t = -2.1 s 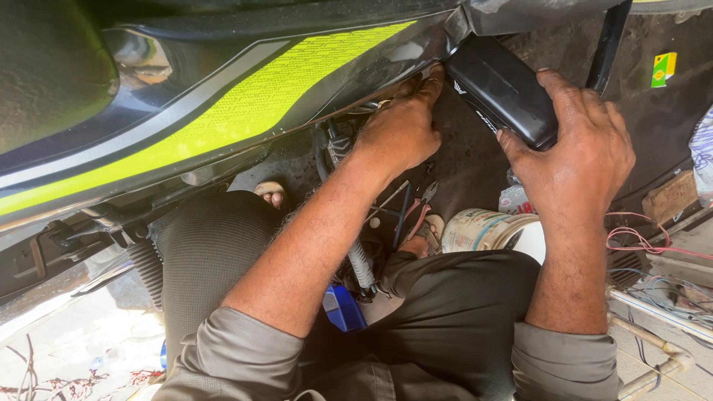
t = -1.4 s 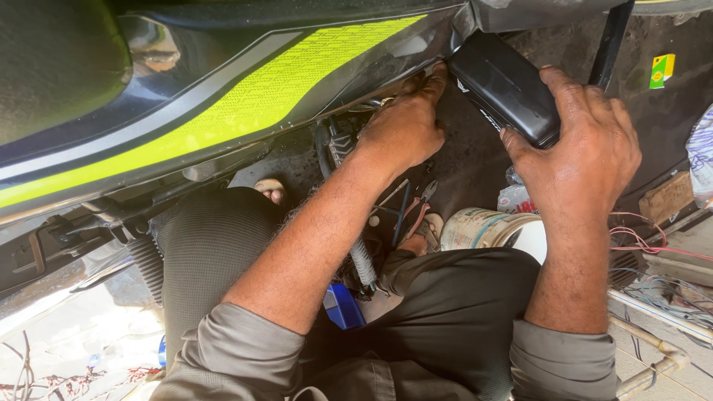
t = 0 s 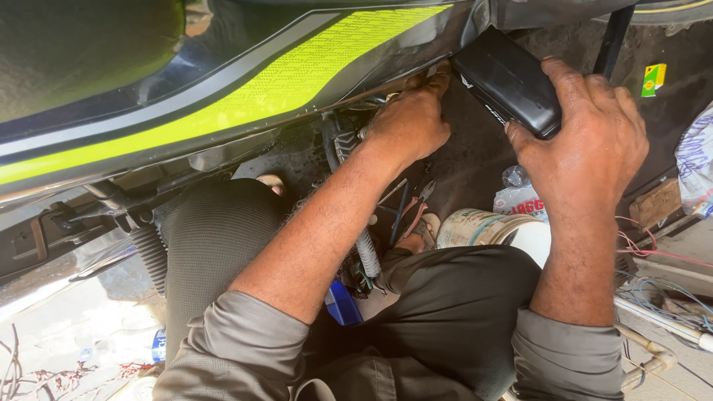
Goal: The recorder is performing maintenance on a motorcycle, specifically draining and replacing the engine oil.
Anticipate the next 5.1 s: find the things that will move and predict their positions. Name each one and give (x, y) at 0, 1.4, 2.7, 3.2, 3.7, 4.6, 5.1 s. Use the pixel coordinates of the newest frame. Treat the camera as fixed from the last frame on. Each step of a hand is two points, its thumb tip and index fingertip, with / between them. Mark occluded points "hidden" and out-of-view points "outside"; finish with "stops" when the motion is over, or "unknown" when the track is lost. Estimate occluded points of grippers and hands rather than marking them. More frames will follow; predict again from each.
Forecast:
black engine oil bottle: (507, 81) (502, 76) (504, 68) (509, 64) (511, 64) (511, 63) (497, 66)
left hand: (437, 131)/(442, 61) (433, 124)/(432, 67) (442, 121)/(430, 100) (445, 115)/(431, 91) (446, 117)/(431, 100) stops
right hand: (515, 135)/(549, 71) (513, 121)/(540, 52) (517, 106)/(543, 45) (523, 100)/(544, 42) (521, 102)/(554, 45) (526, 101)/(553, 50) (520, 103)/(528, 51)

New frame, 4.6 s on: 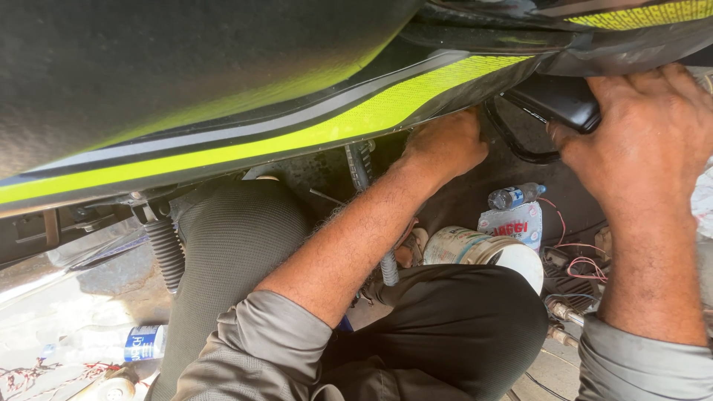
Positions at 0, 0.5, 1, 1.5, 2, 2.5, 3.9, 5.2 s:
left hand: (479, 146)/(468, 119) (480, 145)/(468, 123) (483, 143)/(467, 127) (485, 145)/(465, 134) (485, 144)/(465, 118) (482, 137)/(469, 76) (473, 134)/(480, 101) (472, 141)/(475, 93)
right hand: (562, 135)/(596, 94) (562, 136)/(580, 92) (563, 137)/(577, 88) (566, 138)/(580, 82) (575, 136)/(579, 82) (588, 132)/(590, 79) (556, 124)/(566, 93) (553, 134)/(563, 94)

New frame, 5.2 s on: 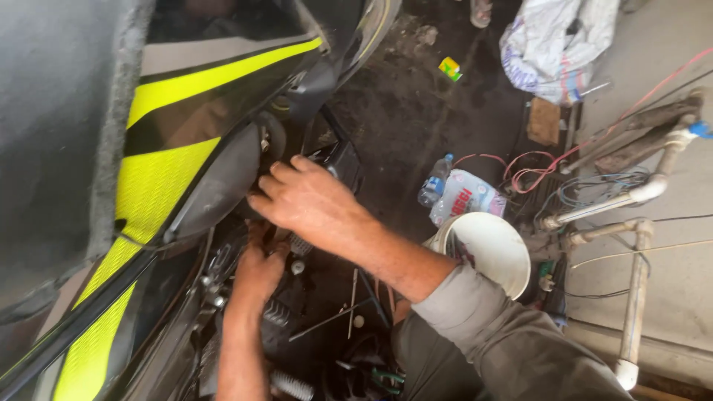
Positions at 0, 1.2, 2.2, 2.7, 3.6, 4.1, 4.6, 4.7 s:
black engine oil bottle: (247, 207) (260, 200) (254, 196) (255, 196) (240, 210) (222, 249) (323, 268) (346, 271)
left hand: (282, 242)/(257, 213) (286, 242)/(259, 215) (280, 242)/(249, 214) (284, 241)/(253, 214) (285, 240)/(246, 210) (291, 241)/(240, 217) (295, 244)/(255, 212) (299, 244)/(259, 209)
right hand: (288, 209)/(259, 193) (287, 203)/(261, 188) (281, 203)/(258, 189) (285, 201)/(259, 186) (301, 198)/(262, 182) (306, 227)/(280, 180) (339, 275)/(352, 245) (352, 275)/(371, 253)

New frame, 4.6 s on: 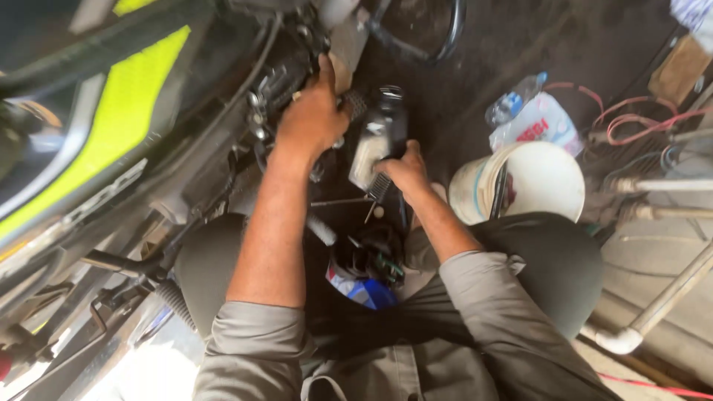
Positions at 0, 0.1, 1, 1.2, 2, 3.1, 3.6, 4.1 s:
black engine oil bottle: (379, 139) (396, 157) (478, 112) (476, 110) (451, 113) stops
oil dipstick cap: (416, 129) (416, 129) (416, 129) (416, 129) (416, 129) (416, 129) (416, 129) (362, 118)
left hand: (349, 112)/(320, 57) (354, 113)/(326, 55) (373, 120)/(353, 72) (376, 122)/(357, 74) (375, 117)/(364, 85) (380, 117)/(365, 73) (374, 110)/(356, 68) (360, 82)/(341, 76)
right hand: (376, 167)/(399, 144) (386, 173)/(413, 160) (456, 132)/(485, 135) (452, 132)/(482, 135) (356, 223)/(363, 212) (398, 142)/(398, 145) (400, 131)/(412, 134) (370, 137)/(369, 139)

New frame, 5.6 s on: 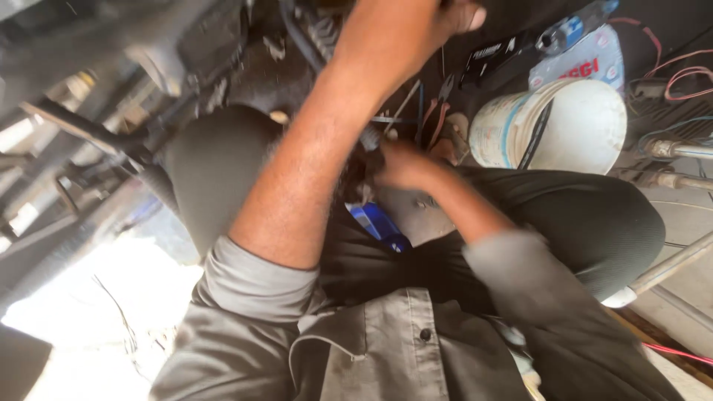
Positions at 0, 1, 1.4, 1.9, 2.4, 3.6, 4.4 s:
oil dipstick cap: (443, 50) (476, 114) (501, 115) (448, 46) (523, 108) (511, 112) (397, 29)
dark grey rag: (365, 173) (464, 163) (492, 174) (475, 174) (520, 172) (502, 166) (477, 199)
left hand: (479, 10)/(461, 3) (549, 120)/(486, 93) (529, 114)/(513, 109) (472, 5)/(474, 11) (525, 124)/(533, 105) (524, 120)/(532, 116) outside
right hand: (374, 177)/(370, 141) (464, 164)/(470, 133) (458, 142)/(472, 113) (452, 141)/(472, 114) (487, 128)/(506, 93) (461, 128)/(472, 118) (439, 139)/(452, 126)

